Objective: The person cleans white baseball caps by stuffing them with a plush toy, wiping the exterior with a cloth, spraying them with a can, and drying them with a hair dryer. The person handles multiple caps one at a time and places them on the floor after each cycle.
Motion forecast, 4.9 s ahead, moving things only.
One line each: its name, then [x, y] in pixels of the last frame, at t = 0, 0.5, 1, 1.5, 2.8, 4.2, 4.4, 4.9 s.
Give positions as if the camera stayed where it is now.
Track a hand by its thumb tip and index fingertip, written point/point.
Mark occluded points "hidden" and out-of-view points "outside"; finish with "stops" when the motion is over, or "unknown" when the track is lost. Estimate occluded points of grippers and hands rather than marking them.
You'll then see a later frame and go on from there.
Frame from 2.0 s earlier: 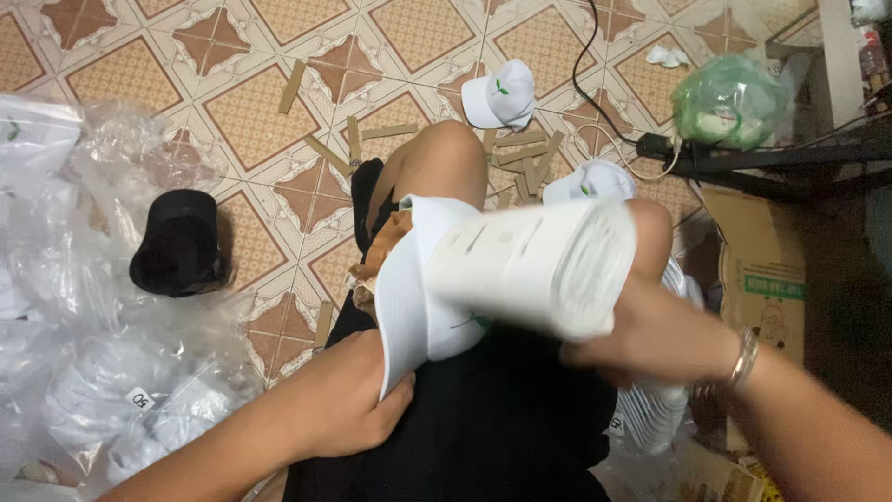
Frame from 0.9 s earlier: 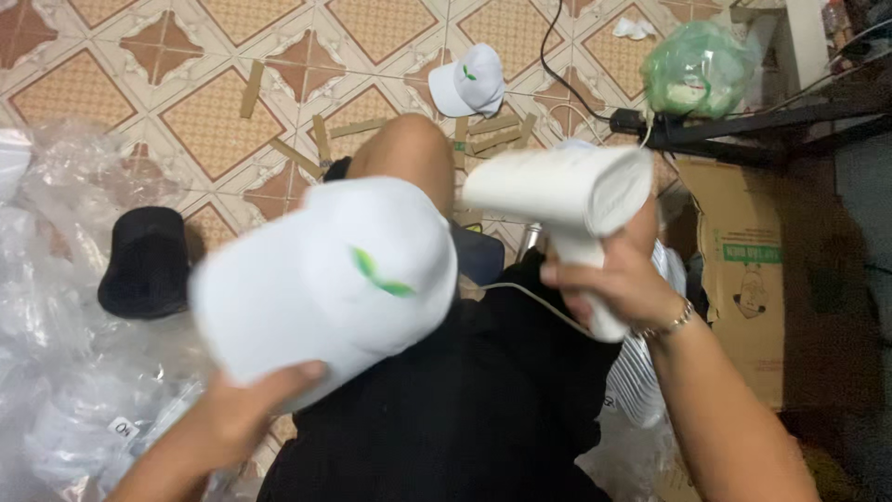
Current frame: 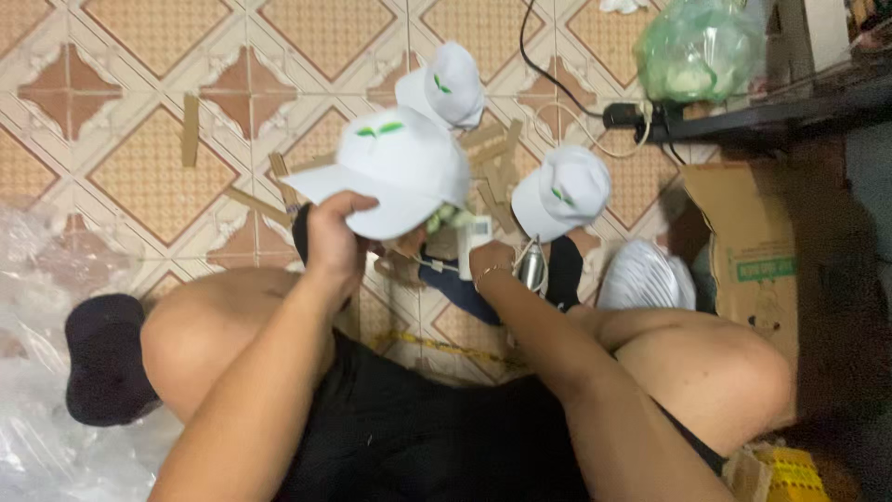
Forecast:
white cap with green sprout logo: [386, 170] [433, 144] [490, 474] [489, 415] [496, 473] [241, 248] [333, 178] [379, 158]
watermelon plush toy: [443, 219] [473, 338] outside outside outside outside outside [329, 439]
brown floral cloth: hidden hidden [400, 446] [460, 379] [345, 407] [315, 407] [315, 407] hidden
bright green cloth: hidden hidden hidden [503, 437] [342, 500] outside hidden hidden
left hand: [365, 204]/[376, 199] [428, 233]/[433, 210] outside [507, 474]/[504, 436] [545, 465]/[577, 375] outside/[91, 97] outside/[242, 108] [167, 200]/[347, 111]
right hand: [484, 261]/[485, 261] [476, 258]/[485, 247] outside [575, 490]/[576, 472] outside outside/[310, 484] outside [533, 280]/[544, 281]

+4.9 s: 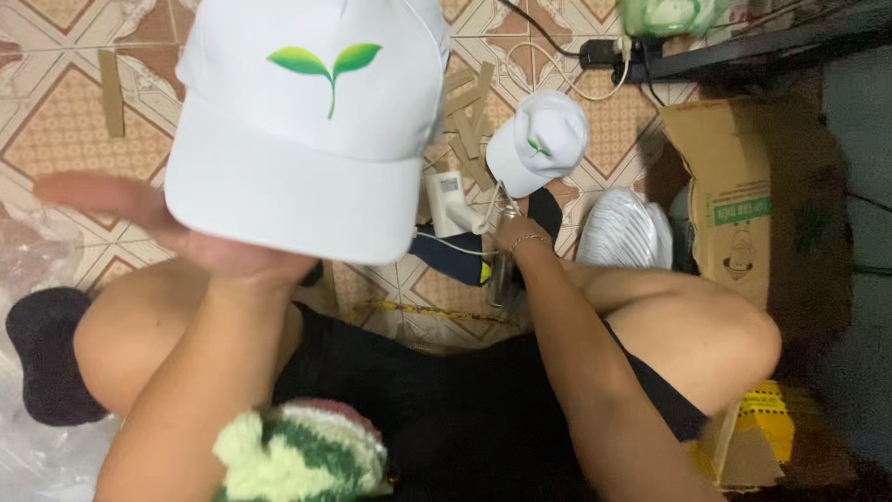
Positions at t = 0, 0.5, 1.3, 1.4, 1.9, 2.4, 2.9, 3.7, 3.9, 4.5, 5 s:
white cap with green sprout logo: [309, 119] [327, 116] [365, 119] [360, 125] [362, 134] [350, 91] [326, 63] [324, 63] [337, 75] [355, 78] [357, 87]
silver spray can: [499, 279] [494, 258] hidden hidden hidden [720, 80] [601, 203] hidden hidden hidden hidden
left hand: [68, 186]/[263, 68] [152, 142]/[269, 77] [210, 117]/[308, 38] [211, 122]/[311, 49] [236, 116]/[317, 64] [217, 122]/[315, 43] [179, 129]/[297, 11] [163, 136]/[292, 5] [181, 133]/[305, 15] [146, 119]/[324, 18] [169, 132]/[328, 23]
right hand: [499, 233]/[510, 233] [478, 260]/[481, 267] [642, 309]/[654, 175] [656, 322]/[654, 164] [720, 120]/[605, 36] [698, 38]/[799, 6] [605, 76]/[689, 19] [491, 147]/[544, 69] [483, 156]/[510, 89] [481, 151]/[510, 88] [475, 147]/[502, 76]

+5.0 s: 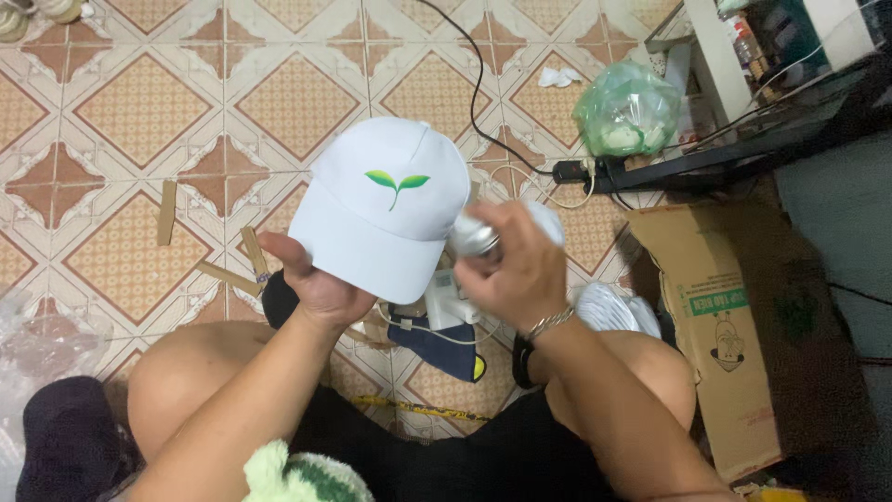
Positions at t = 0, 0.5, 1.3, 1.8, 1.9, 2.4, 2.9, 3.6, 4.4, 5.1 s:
white cap with green sprout logo: [381, 206] [389, 217] [401, 205] [384, 199] [377, 193] [317, 173] [316, 169] [371, 183] [406, 217] [428, 227]
silver spray can: [478, 243] [527, 223] [469, 244] [463, 253] [509, 229] [517, 346] [504, 355] stops
cardboard strip: hidden hidden hidden hidden hidden hidden [479, 228] [508, 224] [558, 212] [488, 239]
left hand: [259, 238]/[363, 166] [263, 272]/[381, 165] [384, 296]/[405, 248] [380, 275]/[402, 237] [369, 264]/[396, 229] [306, 154]/[330, 146] [369, 259]/[351, 196] [375, 272]/[387, 219] [404, 308]/[422, 257] [417, 320]/[471, 286]
right hand: [466, 244]/[480, 197] [496, 226]/[521, 176] [460, 256]/[471, 208] [452, 259]/[464, 212] [492, 231]/[512, 189] [508, 302]/[538, 279] [484, 235]/[488, 232] [497, 232]/[500, 228] [569, 192]/[546, 187] [488, 227]/[483, 196]

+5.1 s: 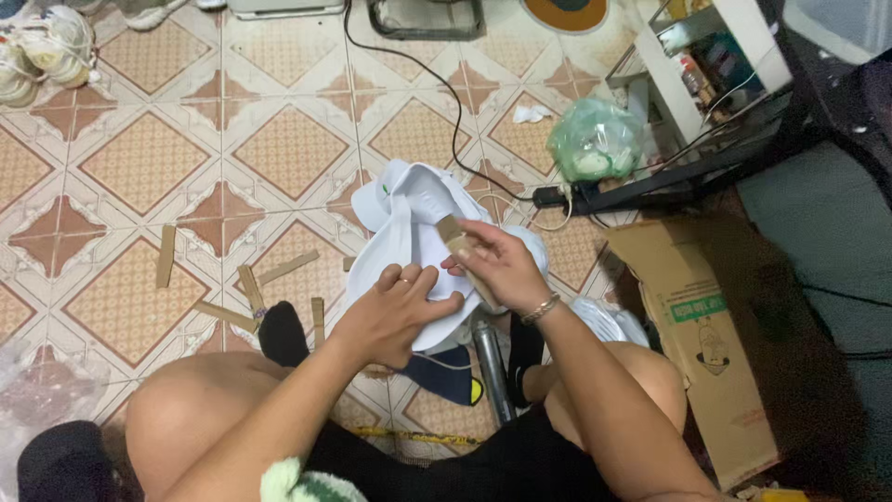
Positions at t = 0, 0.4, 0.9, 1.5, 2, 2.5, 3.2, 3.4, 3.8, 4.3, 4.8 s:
white cap with green sprout logo: [411, 251] [435, 258] [429, 267] [443, 251] [428, 221] [423, 212] [436, 210] [371, 185] [410, 202] [416, 212] [445, 387]
cardboard strip: [467, 259] [442, 268] [429, 311] [434, 282] [398, 256] [395, 247] [392, 224] [391, 217] [413, 224] [409, 234] [438, 402]
left hand: [405, 338]/[453, 303] [415, 346]/[464, 321] [409, 248]/[390, 236] [386, 248]/[372, 225] [362, 232]/[335, 217] [359, 236]/[333, 228] [372, 237]/[324, 219] [338, 226]/[293, 217] [367, 224]/[326, 210] [364, 221]/[358, 219] [379, 397]/[380, 380]
right hand: [465, 248]/[460, 220] [440, 254]/[442, 243] [412, 275]/[406, 263] [422, 271]/[423, 247] [404, 298]/[406, 267] [406, 264]/[409, 251] [429, 251]/[483, 223] [425, 251]/[505, 226] [438, 232]/[441, 234] [448, 225]/[461, 216] [481, 389]/[505, 350]

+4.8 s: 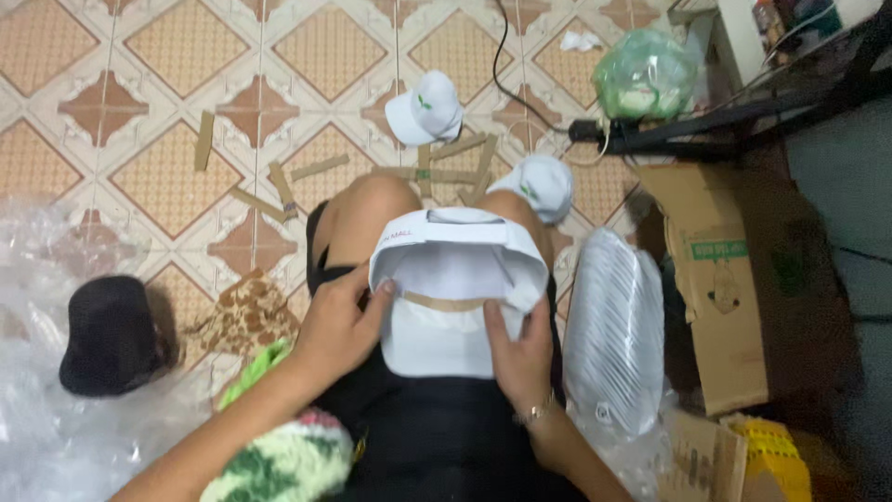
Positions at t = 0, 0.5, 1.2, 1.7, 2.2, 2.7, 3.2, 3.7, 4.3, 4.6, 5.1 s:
white cap with green sprout logo: [454, 290] [448, 312] [446, 323] [443, 311] [445, 307] [444, 317] [444, 313] [446, 317] [452, 291] [413, 372] [410, 163]
cardboard strip: [446, 303] [449, 322] [444, 326] hidden hidden hidden [441, 315] [444, 320] hidden hidden hidden
left hand: [394, 284]/[395, 272] [392, 301]/[401, 273] [375, 327]/[400, 307] [412, 335]/[434, 296] [440, 327]/[437, 294] [433, 319]/[424, 273] [408, 259]/[385, 237] [401, 256]/[405, 227] [434, 280]/[462, 275] [430, 344]/[455, 345] [318, 186]/[324, 180]
right hand: [487, 300]/[514, 270] [513, 298]/[505, 272] [524, 323]/[496, 307] [484, 342]/[451, 323] [461, 336]/[459, 312] [448, 317]/[455, 277] [487, 273]/[514, 246] [490, 287]/[501, 258] [455, 355]/[467, 337] [469, 359]/[448, 338] [440, 150]/[428, 156]

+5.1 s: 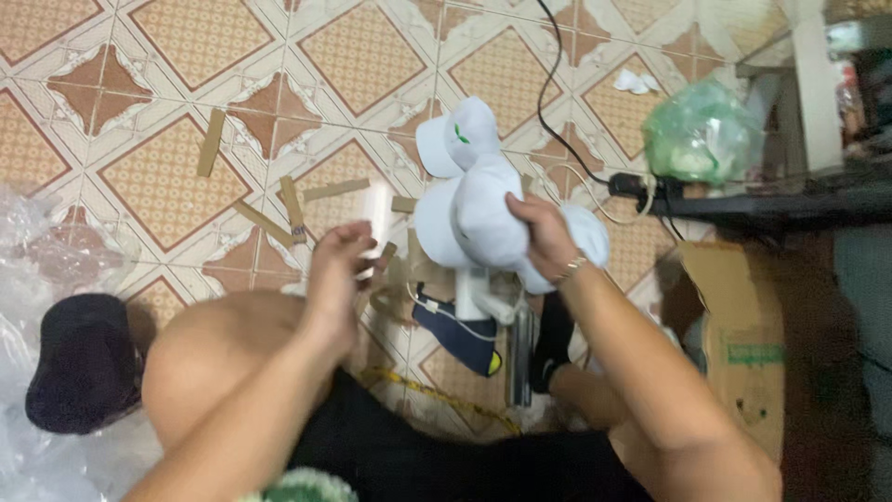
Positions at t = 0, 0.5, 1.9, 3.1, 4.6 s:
white cap with green sprout logo: [474, 216] [376, 136] stops
watermelon plush toy: [304, 488] [304, 488] [304, 488] [379, 448] [496, 363]
white cap with green sprout logo: hidden hidden [519, 412] [512, 405] [510, 495]
left hand: [366, 240]/[373, 228] [374, 249]/[374, 235] [521, 393]/[535, 333] [461, 361]/[446, 361] [520, 411]/[522, 375]
right hand: [508, 198]/[491, 197] [404, 156]/[404, 163] outside/[567, 386] outside [506, 467]/[548, 404]

